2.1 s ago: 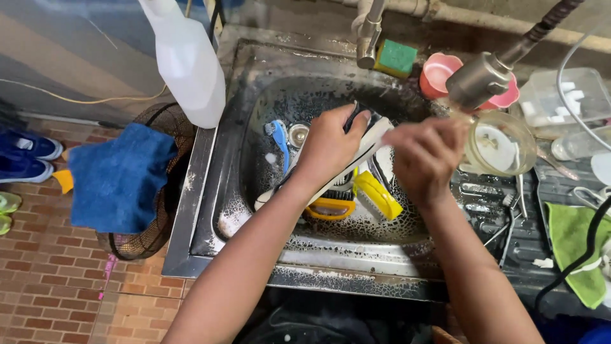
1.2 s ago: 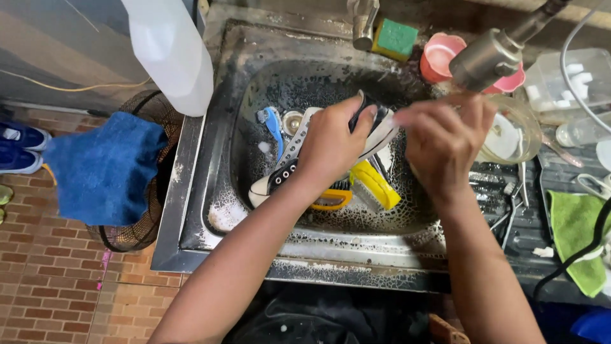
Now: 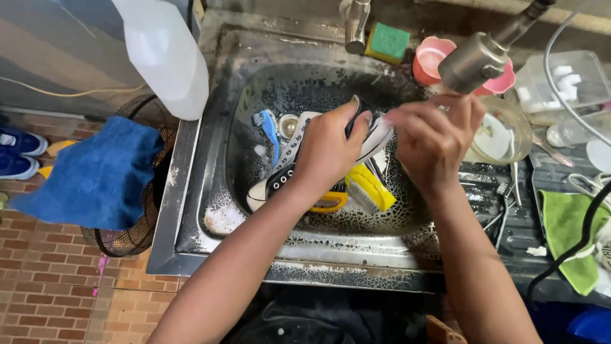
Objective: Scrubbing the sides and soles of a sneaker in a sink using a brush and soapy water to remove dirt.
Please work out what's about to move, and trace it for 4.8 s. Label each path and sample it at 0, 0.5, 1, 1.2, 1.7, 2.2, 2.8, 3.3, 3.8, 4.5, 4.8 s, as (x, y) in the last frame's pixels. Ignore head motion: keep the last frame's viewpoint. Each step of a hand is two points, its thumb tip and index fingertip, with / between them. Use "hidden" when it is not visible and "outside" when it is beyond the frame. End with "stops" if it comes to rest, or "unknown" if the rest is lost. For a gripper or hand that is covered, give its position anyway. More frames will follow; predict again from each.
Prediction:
black canvas sneaker with white sole: (321, 155) (344, 136) (354, 133) (355, 130) (355, 130) (348, 129) (358, 127) (367, 124) (366, 129) (328, 154) (324, 153)
small white sponge piece: (384, 121) (412, 118) (412, 130) (414, 126) (413, 119) (411, 126) (386, 147) hidden hidden hidden hidden
left hand: (368, 120)/(368, 133) (387, 109)/(367, 131) (395, 117)/(359, 143) (396, 123)/(360, 144) (394, 110)/(365, 139) (391, 107)/(366, 135) (381, 100)/(362, 137) (382, 105)/(370, 47) (399, 133)/(382, 109) (347, 130)/(339, 133) (343, 128)/(338, 127)
right hand: (395, 112)/(391, 128) (425, 108)/(412, 124) (427, 118)/(412, 132) (432, 118)/(415, 132) (430, 112)/(417, 125) (421, 113)/(414, 128) (409, 132)/(394, 146) (374, 130)/(359, 116) (386, 130)/(374, 119) (480, 111)/(488, 99) (492, 140)/(491, 136)

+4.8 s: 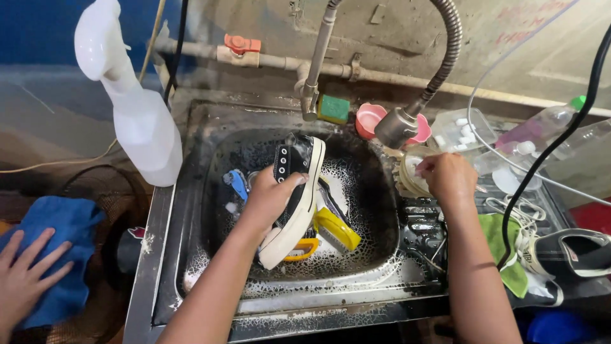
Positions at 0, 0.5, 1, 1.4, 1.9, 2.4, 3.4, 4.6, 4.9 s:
black canvas sneaker with white sole: (294, 201) (296, 198) (300, 199) (301, 196) (295, 188) (292, 190) (294, 187) (307, 197) (309, 196)
small white sponge piece: hidden (330, 170) (327, 168) (317, 189) (310, 186) (306, 190) (308, 203) (340, 171) (347, 162)
left hand: (308, 179)/(303, 178) (306, 185)/(303, 185) (304, 185)/(301, 190) (304, 182)/(302, 187) (298, 177)/(297, 183) (296, 174)/(294, 182) (294, 174)/(293, 179) (316, 188)/(317, 189) (314, 189)/(318, 189)
right hand: (425, 175)/(423, 172) (336, 160)/(334, 162) (332, 163)/(330, 164) (321, 185)/(319, 192) (315, 184)/(315, 192) (312, 186)/(309, 196) (312, 194)/(311, 209) (351, 152)/(352, 164) (348, 154)/(350, 161)

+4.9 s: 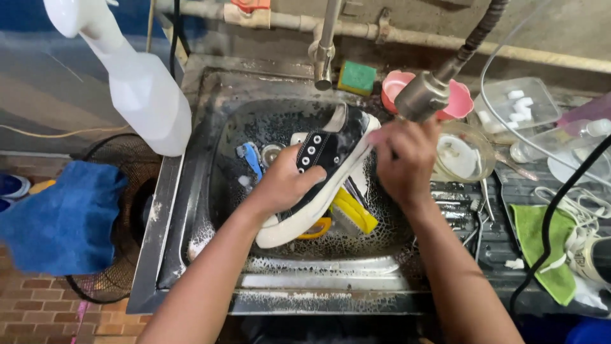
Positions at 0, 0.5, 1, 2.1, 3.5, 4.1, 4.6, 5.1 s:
black canvas sneaker with white sole: (319, 178) (330, 172) (332, 177) (284, 170) (288, 171) (284, 169) (303, 171) (302, 172)
small white sponge piece: (368, 140) (387, 128) (396, 131) (302, 214) (312, 203) (312, 205) (317, 196) (319, 182)
left hand: (325, 170)/(329, 170) (333, 175)/(337, 173) (325, 183)/(327, 184) (294, 147)/(290, 138) (293, 147)/(291, 140) (294, 146)/(291, 141) (313, 158)/(310, 149) (311, 147)/(310, 149)
right hand: (370, 131)/(372, 138) (385, 126)/(392, 132) (394, 127)/(401, 129) (307, 197)/(309, 209) (321, 184)/(321, 203) (316, 182)/(312, 193) (315, 180)/(321, 191) (325, 170)/(325, 182)

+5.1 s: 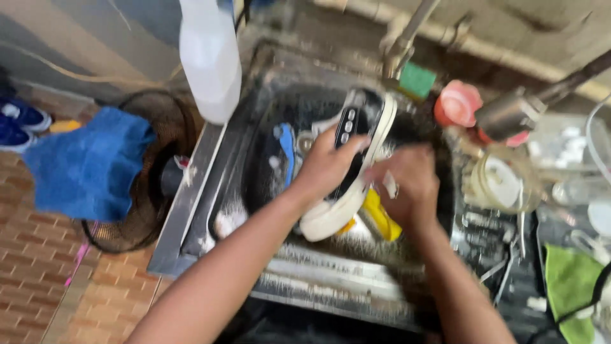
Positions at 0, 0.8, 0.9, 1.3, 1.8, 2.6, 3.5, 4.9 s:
black canvas sneaker with white sole: (350, 164) (355, 167) (355, 168) (351, 164) (343, 157) (346, 167) (368, 168) (367, 149)
small white sponge piece: (363, 178) (365, 180) (385, 156) (370, 177) (372, 169) (376, 155) (425, 133) hidden
left hand: (366, 141)/(364, 142) (355, 138)/(352, 144) (354, 140)/(350, 146) (355, 127)/(351, 136) (345, 124)/(344, 130) (360, 137)/(358, 144) (379, 147)/(376, 155) (417, 165)/(375, 179)
right hand: (371, 167)/(369, 179) (377, 167)/(375, 172) (387, 156)/(384, 161) (382, 164)/(381, 172) (374, 171)/(376, 174) (380, 152)/(386, 146) (428, 134)/(428, 141) (402, 166)/(391, 153)

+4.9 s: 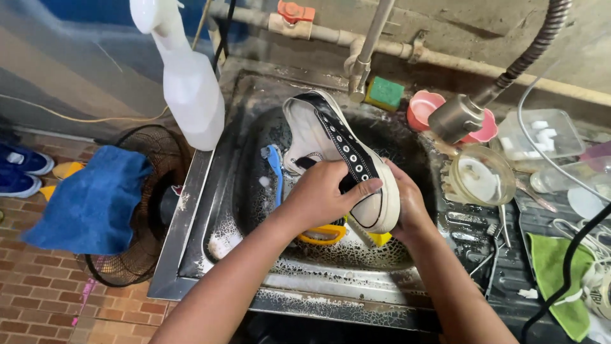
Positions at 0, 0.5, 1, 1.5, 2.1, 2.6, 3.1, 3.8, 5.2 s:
black canvas sneaker with white sole: (344, 161) (311, 167) (305, 166) (304, 171) (307, 173) (309, 170) (320, 164) (314, 167) (324, 168)
left hand: (383, 172)/(349, 187) (352, 171)/(338, 180) (350, 169)/(339, 179) (346, 164)/(335, 176) (351, 165)/(341, 178) (356, 172)/(345, 181) (356, 171)/(339, 182) (353, 173)/(342, 183) (346, 155)/(321, 174)
right hand: (380, 173)/(371, 162) (361, 196)/(365, 198) (341, 218)/(351, 219) (344, 218)/(360, 233) (342, 207)/(357, 219) (346, 207)/(357, 209) (366, 198)/(363, 205) (360, 207)/(365, 219) (375, 236)/(398, 216)

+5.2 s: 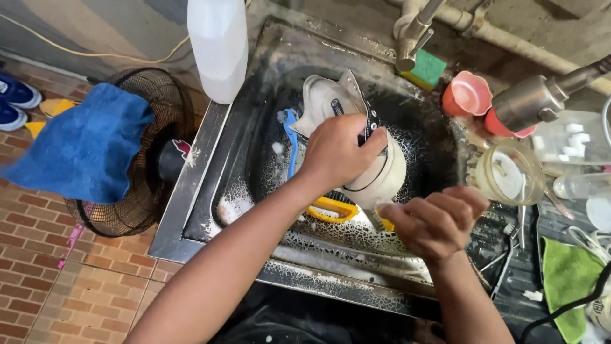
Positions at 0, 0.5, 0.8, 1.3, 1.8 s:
black canvas sneaker with white sole: (355, 140) (351, 139) (350, 138) (354, 138) (365, 147)
small white sponge piece: (379, 207) (374, 204) (393, 186) (390, 201) (407, 191)
left hand: (383, 128)/(352, 145) (379, 125)/(348, 143) (378, 126)/(350, 144) (378, 123)/(347, 142) (398, 139)/(362, 153)
right hand: (403, 220)/(428, 202) (378, 192)/(398, 203) (410, 188)/(436, 189) (396, 184)/(422, 206) (430, 171)/(415, 184)

